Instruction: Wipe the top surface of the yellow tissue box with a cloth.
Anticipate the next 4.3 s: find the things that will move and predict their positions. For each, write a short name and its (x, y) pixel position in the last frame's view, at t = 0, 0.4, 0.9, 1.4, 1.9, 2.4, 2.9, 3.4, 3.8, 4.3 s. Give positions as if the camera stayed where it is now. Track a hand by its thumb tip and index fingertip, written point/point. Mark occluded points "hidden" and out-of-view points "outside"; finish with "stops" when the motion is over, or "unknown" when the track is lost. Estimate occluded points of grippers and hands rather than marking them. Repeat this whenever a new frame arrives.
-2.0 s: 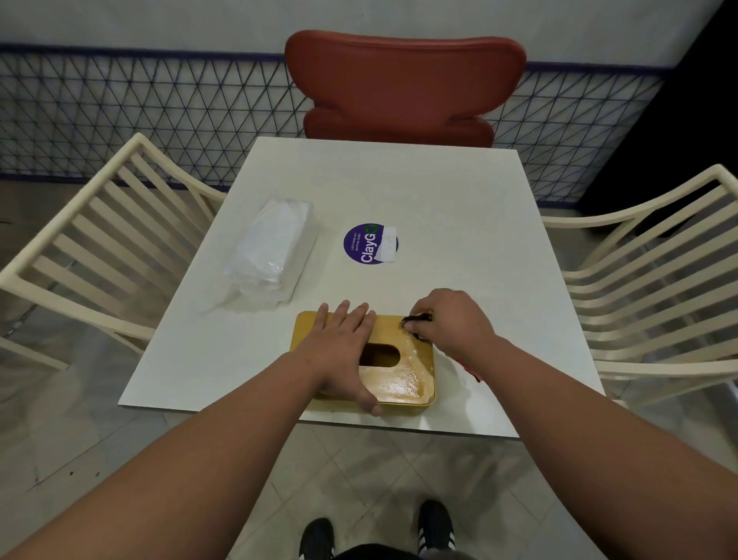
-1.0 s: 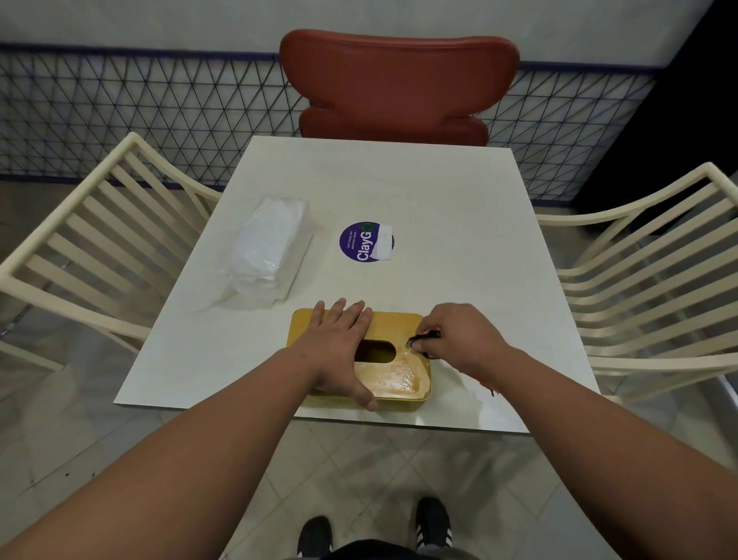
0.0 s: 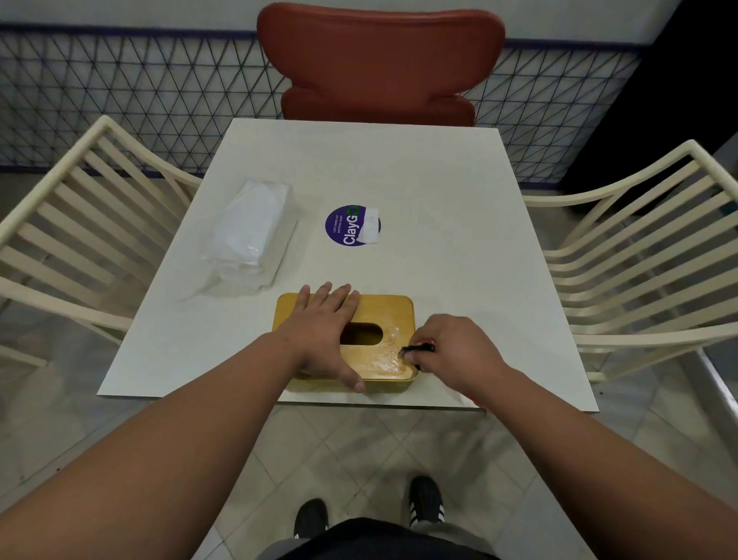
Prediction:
black and orange patterned cloth: (417, 349) (407, 368) (390, 360) (398, 332) (410, 302) (389, 315) (393, 299) (396, 323) (396, 341) (395, 337)
right hand: (402, 350)/(405, 345) (392, 368)/(395, 363) (377, 359)/(381, 352) (384, 328)/(389, 323) (398, 300)/(404, 298) (377, 316)/(379, 309) (382, 299)/(387, 293) (385, 326)/(389, 323) (384, 346)/(387, 343) (381, 338)/(387, 336)

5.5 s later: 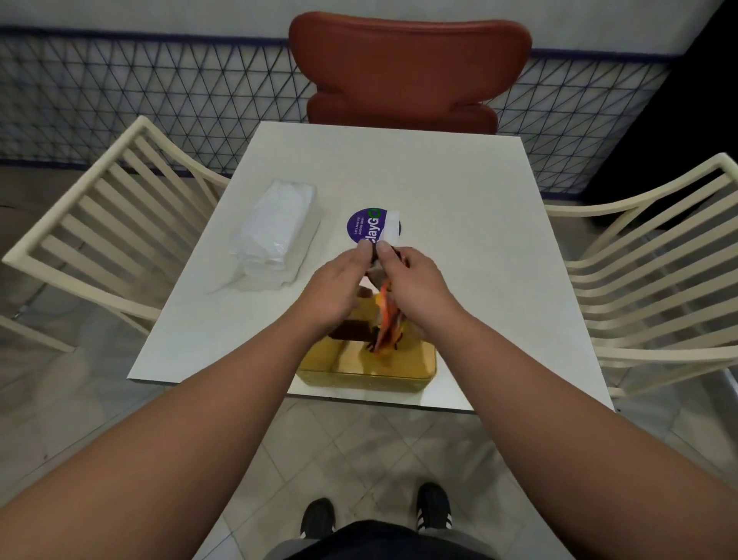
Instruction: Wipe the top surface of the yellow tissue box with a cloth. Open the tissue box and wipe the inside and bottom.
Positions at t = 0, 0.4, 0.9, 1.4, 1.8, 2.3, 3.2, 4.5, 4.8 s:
black and orange patterned cloth: (386, 312) (264, 336) (267, 373) (270, 373) (271, 371) (269, 375) (293, 322) (297, 433) (314, 434)
wooden slotted tissue box lid: (367, 341) (355, 329) (357, 320) (490, 291) (499, 339) (492, 340) (474, 357) stops
yellow plastic tissue box base: (367, 379) (367, 379) (367, 379) (367, 379) (367, 379) (367, 379) (367, 379) (347, 355) (351, 356)
left hand: (373, 245)/(385, 253) (251, 292)/(263, 284) (283, 310)/(274, 326) (303, 314)/(283, 318) (304, 315)/(283, 316) (303, 313)/(279, 313) (294, 289)/(291, 276) (252, 404)/(287, 401) (279, 393)/(288, 390)
right hand: (381, 241)/(372, 259) (333, 380)/(335, 323) (336, 374)/(334, 323) (440, 285)/(469, 288) (455, 325)/(486, 332) (449, 329)/(491, 324) (291, 284)/(286, 283) (327, 367)/(326, 370) (328, 366)/(330, 376)

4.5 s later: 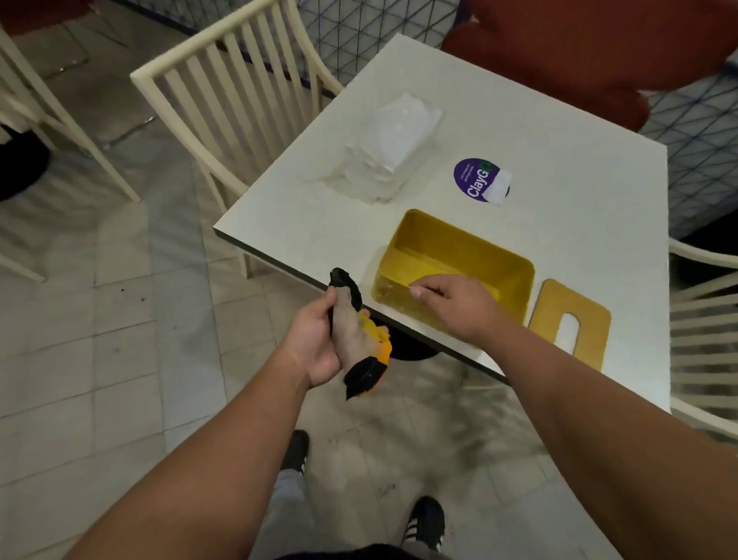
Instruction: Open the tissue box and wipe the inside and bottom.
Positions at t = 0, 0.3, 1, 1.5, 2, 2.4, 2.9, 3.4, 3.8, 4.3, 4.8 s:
black and orange patterned cloth: (359, 335) (378, 341) (383, 331) (352, 238) (383, 231) (381, 242) (379, 243) (390, 254) (412, 257) (411, 226) (416, 218)
yellow plastic tissue box base: (454, 275) (454, 275) (454, 276) (456, 264) (459, 260) (460, 257) (462, 256) (462, 252) (461, 252) (463, 255) (467, 254)
left hand: (329, 290)/(356, 304) (360, 290)/(368, 292) (362, 279)/(364, 278) (354, 234)/(354, 232) (392, 226)/(392, 221) (388, 239)/(389, 235) (386, 241)/(385, 233) (399, 253)/(391, 253) (416, 259)/(406, 259) (417, 220)/(411, 205) (422, 215)/(417, 199)
right hand: (414, 285)/(407, 289) (415, 284)/(409, 295) (421, 269)/(418, 279) (440, 212)/(432, 222) (444, 203)/(435, 213) (449, 198)/(439, 206) (447, 195)/(438, 208) (450, 193)/(440, 200) (449, 193)/(440, 202) (448, 195)/(439, 206) (458, 194)/(447, 204)

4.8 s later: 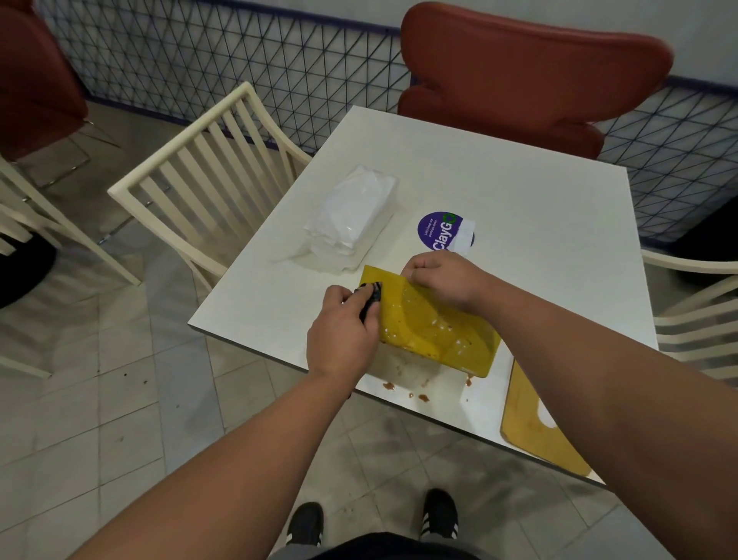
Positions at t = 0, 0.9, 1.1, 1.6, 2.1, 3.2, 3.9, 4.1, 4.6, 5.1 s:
black and orange patterned cloth: (370, 299) (371, 294) (378, 300) (380, 316) (373, 282) (376, 276) (428, 285) (418, 280) (389, 287) (396, 309)
left hand: (374, 297)/(369, 280) (372, 296)/(369, 279) (383, 309)/(381, 292) (382, 329)/(382, 310) (377, 286)/(375, 269) (376, 278)/(376, 262) (416, 306)/(439, 295) (408, 298)/(426, 294) (377, 305)/(399, 294) (384, 320)/(407, 315)
right hand: (407, 270)/(400, 279) (442, 279)/(441, 297) (443, 278)/(441, 297) (445, 276)/(443, 292) (444, 277)/(442, 295) (469, 284)/(458, 295) stops

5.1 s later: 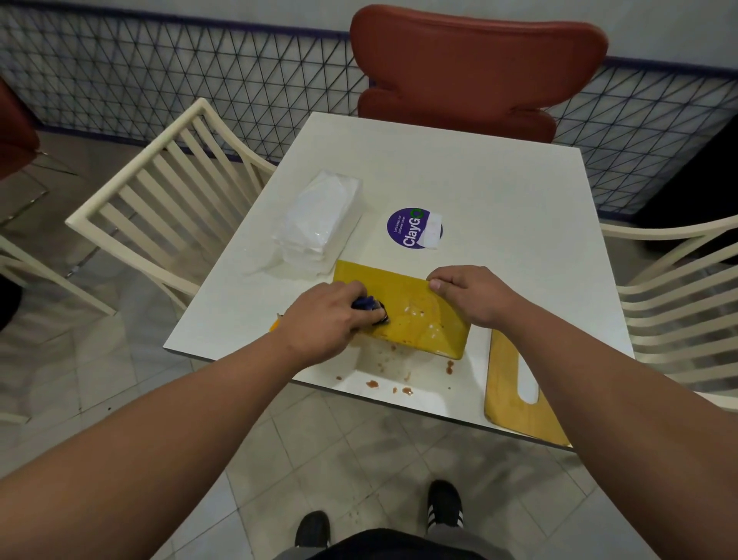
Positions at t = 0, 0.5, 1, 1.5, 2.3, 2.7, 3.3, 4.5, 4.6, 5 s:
black and orange patterned cloth: (369, 307) (339, 302) (354, 325) (362, 353) (414, 362) (432, 403) (379, 380) (398, 305) (380, 291) (349, 276)
left hand: (358, 319)/(380, 312) (338, 318)/(349, 301) (362, 340)/(359, 323) (358, 330)/(347, 334) (419, 344)/(412, 350) (432, 348)/(426, 358) (367, 325)/(360, 327) (403, 319)/(402, 304) (383, 299)/(384, 284) (352, 280)/(353, 267)
right hand: (432, 278)/(423, 283) (433, 276)/(424, 283) (432, 276)/(423, 282) (433, 273)/(425, 280) (435, 274)/(428, 281) (434, 276)/(426, 282) (433, 277)/(425, 281) (456, 274)/(448, 287) stops

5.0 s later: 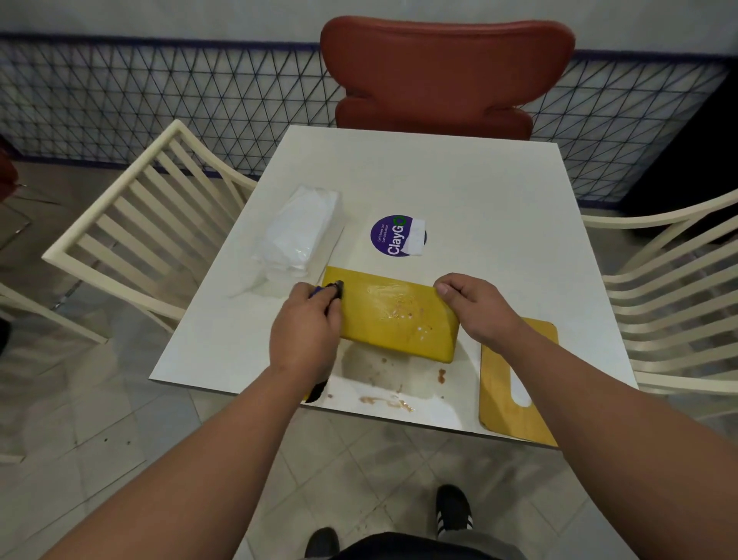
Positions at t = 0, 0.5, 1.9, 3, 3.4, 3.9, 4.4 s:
black and orange patterned cloth: (331, 293) (383, 302) (419, 338) (445, 329) (449, 337) (413, 299) (396, 282)
left hand: (334, 298)/(334, 284) (389, 313)/(391, 301) (425, 348)/(420, 348) (448, 342)/(457, 331) (442, 351)/(454, 341) (422, 304)/(427, 288) (400, 284)/(402, 272)
right hand: (440, 283)/(431, 297) (439, 288)/(430, 299) (438, 285)/(430, 298) (436, 286)/(429, 297) (436, 285)/(427, 293) (453, 293)/(440, 295) (452, 291)/(439, 294)

